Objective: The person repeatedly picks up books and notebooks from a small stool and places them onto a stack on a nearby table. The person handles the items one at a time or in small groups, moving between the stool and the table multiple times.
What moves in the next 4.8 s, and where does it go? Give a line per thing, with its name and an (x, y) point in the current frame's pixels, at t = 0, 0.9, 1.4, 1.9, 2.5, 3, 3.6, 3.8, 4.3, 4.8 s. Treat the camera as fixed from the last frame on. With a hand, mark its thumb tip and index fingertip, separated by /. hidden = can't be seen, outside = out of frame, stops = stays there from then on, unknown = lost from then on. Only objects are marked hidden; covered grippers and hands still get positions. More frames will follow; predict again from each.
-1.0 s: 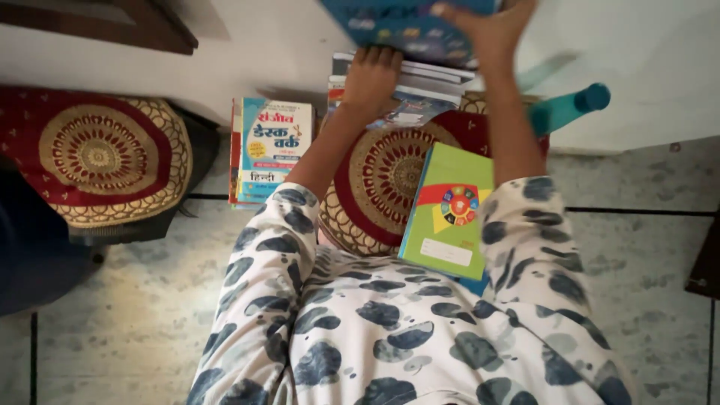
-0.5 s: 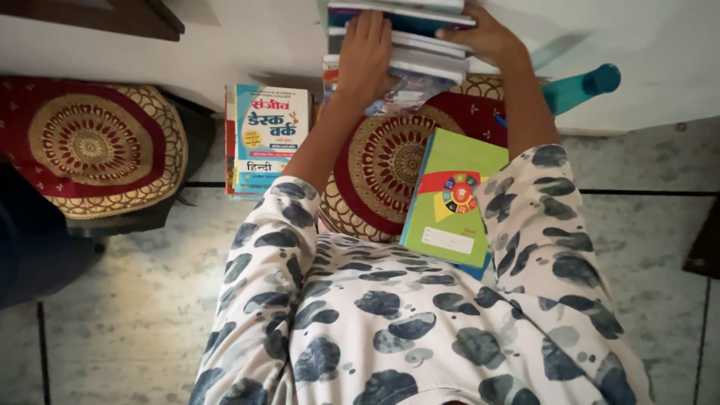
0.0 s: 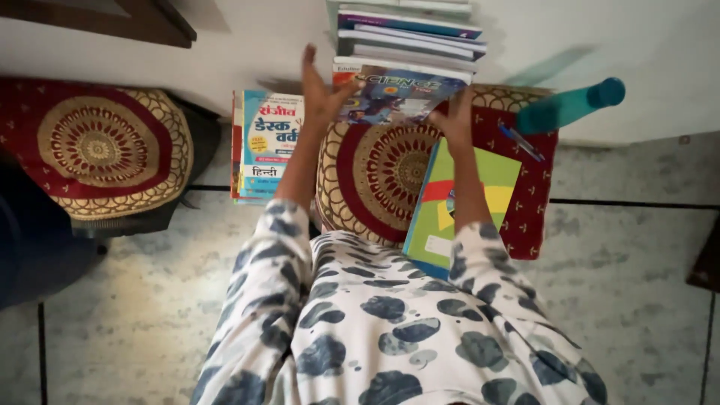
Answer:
blue textbook: (407, 25) (400, 54) (398, 47) (414, 45) hidden hidden hidden hidden hidden hidden
stack of textbooks with Science cover: (399, 79) (396, 98) (394, 95) (410, 91) (416, 78) (408, 79) (393, 100) stops
stack of notebooks with green cover: (461, 205) (461, 205) (461, 205) (461, 205) (502, 190) (485, 200) (478, 221) (498, 226) (500, 236) (468, 175)
left hand: (364, 83)/(303, 49) (373, 96)/(339, 60) (373, 104)/(324, 56) (383, 95)/(353, 16) (400, 78)/outside (395, 76)/(383, 4) (428, 123)/(410, 80) (429, 194)/(419, 173) (430, 206)/(424, 203) (404, 177)/(388, 139)
right hand: (435, 115)/(467, 78) (433, 95)/(450, 83) (426, 96)/(449, 76) (470, 187)/(518, 193) (482, 183)/(530, 196) (484, 183)/(530, 186) (489, 198)/(497, 206) (485, 207)/(488, 211) (472, 210)/(469, 219) (464, 182)/(481, 168)

